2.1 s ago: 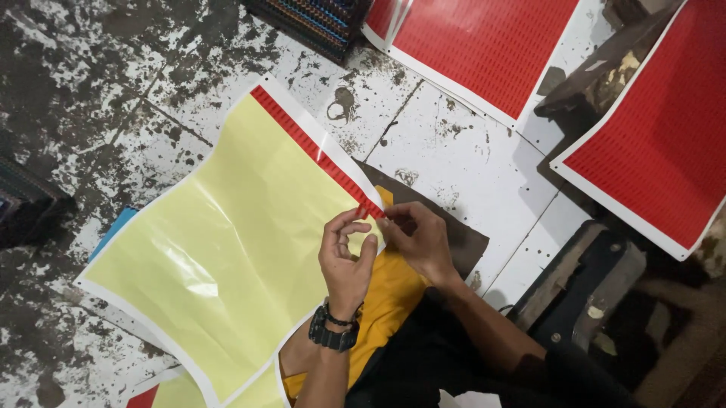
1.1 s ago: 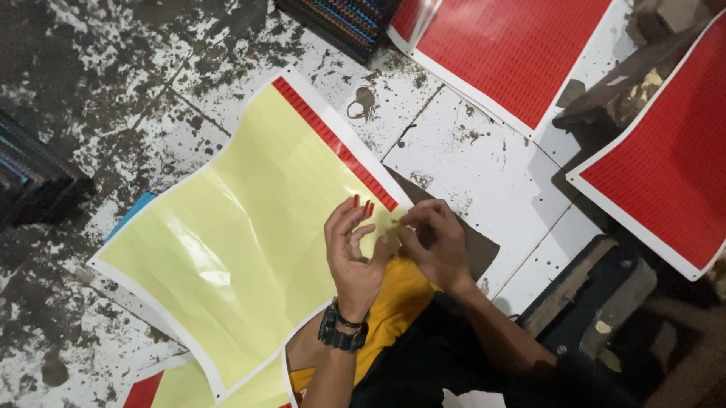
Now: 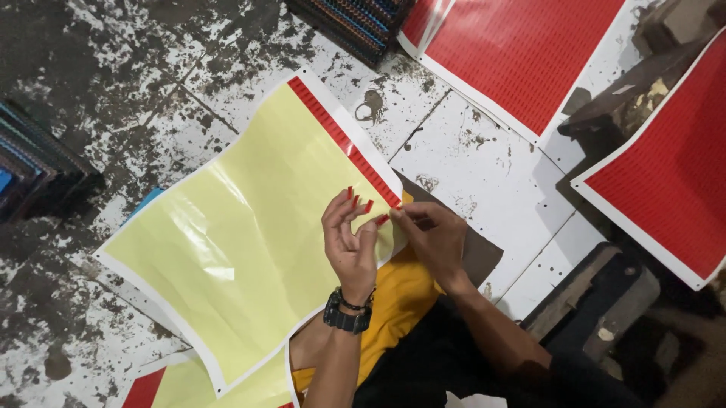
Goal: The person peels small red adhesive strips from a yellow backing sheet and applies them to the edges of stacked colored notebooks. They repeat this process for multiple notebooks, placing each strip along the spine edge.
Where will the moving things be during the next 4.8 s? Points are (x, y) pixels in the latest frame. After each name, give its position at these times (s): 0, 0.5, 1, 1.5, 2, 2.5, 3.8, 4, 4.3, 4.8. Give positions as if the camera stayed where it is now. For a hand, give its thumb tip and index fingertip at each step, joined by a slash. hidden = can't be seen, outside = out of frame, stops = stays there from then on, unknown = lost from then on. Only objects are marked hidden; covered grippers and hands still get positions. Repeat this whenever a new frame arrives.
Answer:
yellow backing sheet with one row of red stickers: (254, 230) (253, 230) (252, 230) (254, 232) (257, 233) (253, 235) (269, 235) (299, 223) (388, 164) (364, 174)
small red adhesive strip: (398, 207) (359, 267) (361, 271) (364, 270) (364, 274) (365, 277) (346, 287) (305, 293) (229, 337) (175, 324)
left hand: (370, 222)/(350, 202) (335, 223)/(323, 200) (340, 226)/(328, 202) (345, 226)/(333, 202) (341, 223)/(327, 204) (337, 229)/(327, 206) (319, 233)/(319, 209) (278, 240)/(272, 219) (187, 286)/(208, 264) (118, 280)/(168, 268)
right hand: (393, 214)/(402, 206) (367, 252)/(389, 213) (384, 209)/(397, 201) (390, 212)/(400, 201) (374, 271)/(377, 266) (382, 206)/(394, 195) (368, 189)/(382, 152) (388, 191)/(407, 147) (480, 157)/(504, 127) (227, 221)/(226, 212)

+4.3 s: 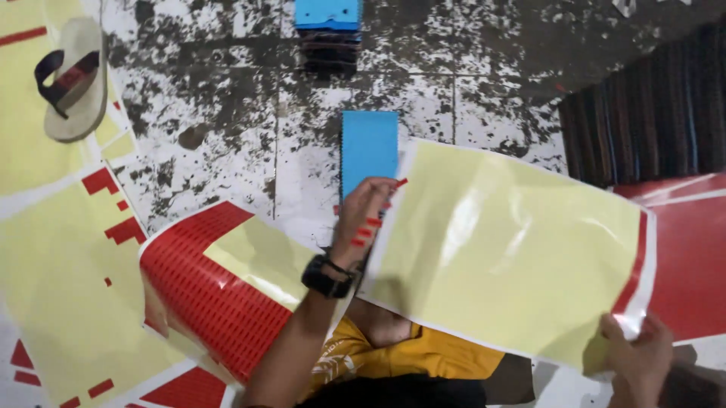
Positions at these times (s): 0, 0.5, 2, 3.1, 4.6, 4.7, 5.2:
yellow backing sheet with one row of red stickers: (505, 252) (495, 238) stops
blue-covered swatch booklet: (370, 156) (370, 156) (370, 156) (368, 166) (369, 169) stops
small red adhesive strip: (358, 241) (336, 197) hidden (321, 170) hidden hidden (314, 167)
left hand: (384, 185)/(398, 186) (351, 137)/(372, 162) (322, 133)/(326, 125) (326, 135)/(331, 111) (334, 128)/(349, 122) (335, 132)/(349, 124) (319, 134)/(328, 108)
right hand: (604, 314)/(640, 312) (417, 175)/(420, 169) (360, 122)/(358, 124) (359, 118)/(363, 121) (366, 131)/(375, 114) (367, 132)/(364, 112) (361, 139)/(363, 133)

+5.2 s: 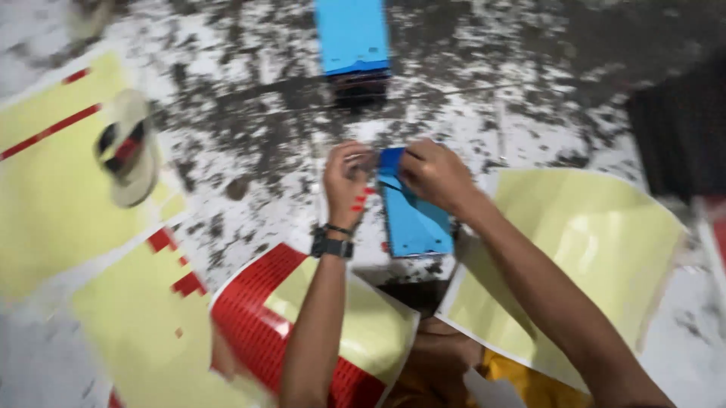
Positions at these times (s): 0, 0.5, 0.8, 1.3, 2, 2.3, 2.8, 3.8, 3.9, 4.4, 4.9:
left hand: (357, 174)/(364, 148) (366, 174)/(376, 151) (367, 174)/(372, 152) (377, 168)/(391, 159) (363, 167)/(370, 149) (374, 165)/(376, 141) (366, 170)/(381, 162) (365, 166)/(372, 151) (367, 161)/(373, 150) (358, 154)/(357, 146) (377, 166)/(387, 159)
right hand: (401, 173)/(403, 168) (396, 171)/(394, 168) (398, 155)/(398, 154) (396, 164)/(396, 162) (405, 169)/(408, 169) (402, 181)/(399, 179) (400, 165)/(398, 167) (409, 159)/(413, 166) (407, 198)/(410, 195) (405, 174)/(401, 173) (396, 161)/(399, 163)

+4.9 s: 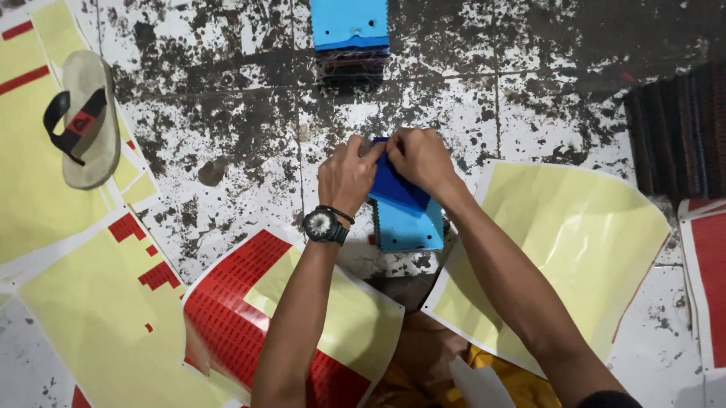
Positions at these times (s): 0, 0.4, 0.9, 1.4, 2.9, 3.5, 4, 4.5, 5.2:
small red adhesive strip: hidden hidden (351, 196) (376, 195) (354, 203) (382, 189) (386, 148) (385, 147) hidden
left hand: (369, 156)/(380, 148) (362, 160)/(372, 149) (356, 150)/(364, 141) (375, 141)/(379, 136) (354, 157)/(364, 148) (377, 136)/(382, 131) (356, 149)/(362, 142) (371, 161)/(383, 152) (370, 146)/(384, 151)
right hand: (389, 150)/(392, 152) (397, 144)/(403, 147) (404, 192)/(403, 192) (388, 192)/(386, 191) (404, 150)/(410, 149) (392, 191)/(387, 192) (393, 156)/(390, 154) (404, 153)/(399, 131) (404, 158)/(409, 161)

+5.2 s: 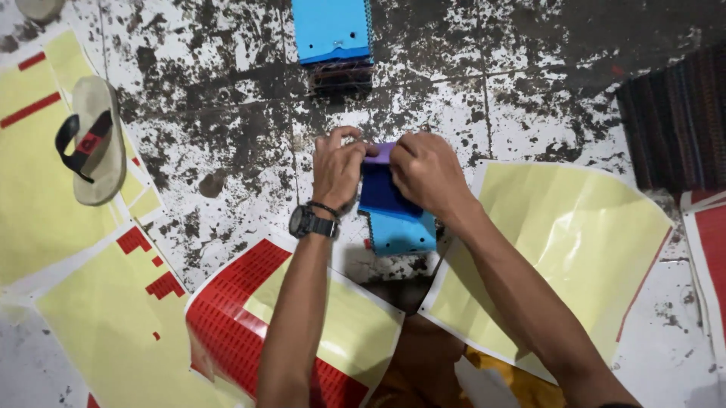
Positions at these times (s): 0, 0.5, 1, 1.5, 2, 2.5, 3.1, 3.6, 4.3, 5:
yellow backing sheet with one row of red stickers: (549, 261) (549, 261) (549, 261) (547, 268) (488, 240) (476, 233) (495, 238) (484, 236) (488, 245) (498, 248)
left hand: (358, 151)/(373, 155) (370, 150)/(375, 157) (374, 153)/(376, 159) (532, 269)/(554, 264) (569, 341)/(548, 307) (586, 345)/(584, 327) (615, 356)/(628, 345) (618, 348)/(619, 342) (600, 347)/(617, 330) (605, 348)/(608, 321)
right hand: (392, 161)/(398, 164) (393, 216)/(387, 197) (402, 255)/(399, 242) (575, 319)/(584, 320) (629, 366)/(642, 362) (580, 337)/(577, 328) (604, 349)/(606, 347) (587, 330)/(580, 324) (590, 335)/(584, 332) (591, 335)/(588, 328)

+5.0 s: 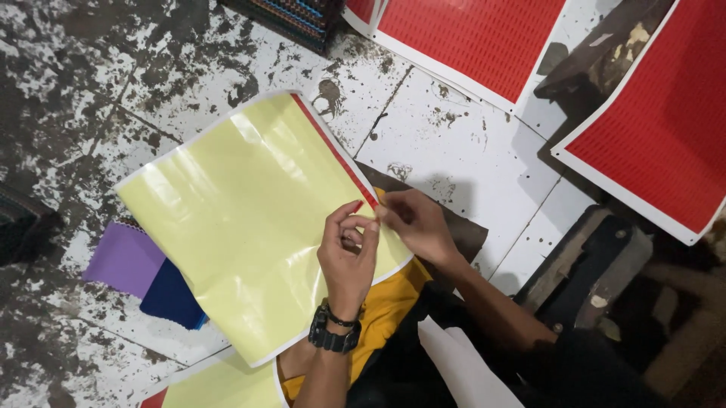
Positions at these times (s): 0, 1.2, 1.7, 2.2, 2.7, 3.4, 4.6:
left hand: (373, 226)/(358, 204) (373, 230)/(349, 205) (370, 240)/(335, 217) (368, 216)/(352, 198) (353, 219)/(338, 204) (350, 219)/(339, 204) (312, 231)/(289, 203)
right hand: (379, 211)/(383, 201) (365, 209)/(373, 200) (381, 242)/(372, 234) (369, 203)/(370, 195) (369, 202)/(371, 197) (374, 201)/(378, 197) (382, 188)/(381, 182)

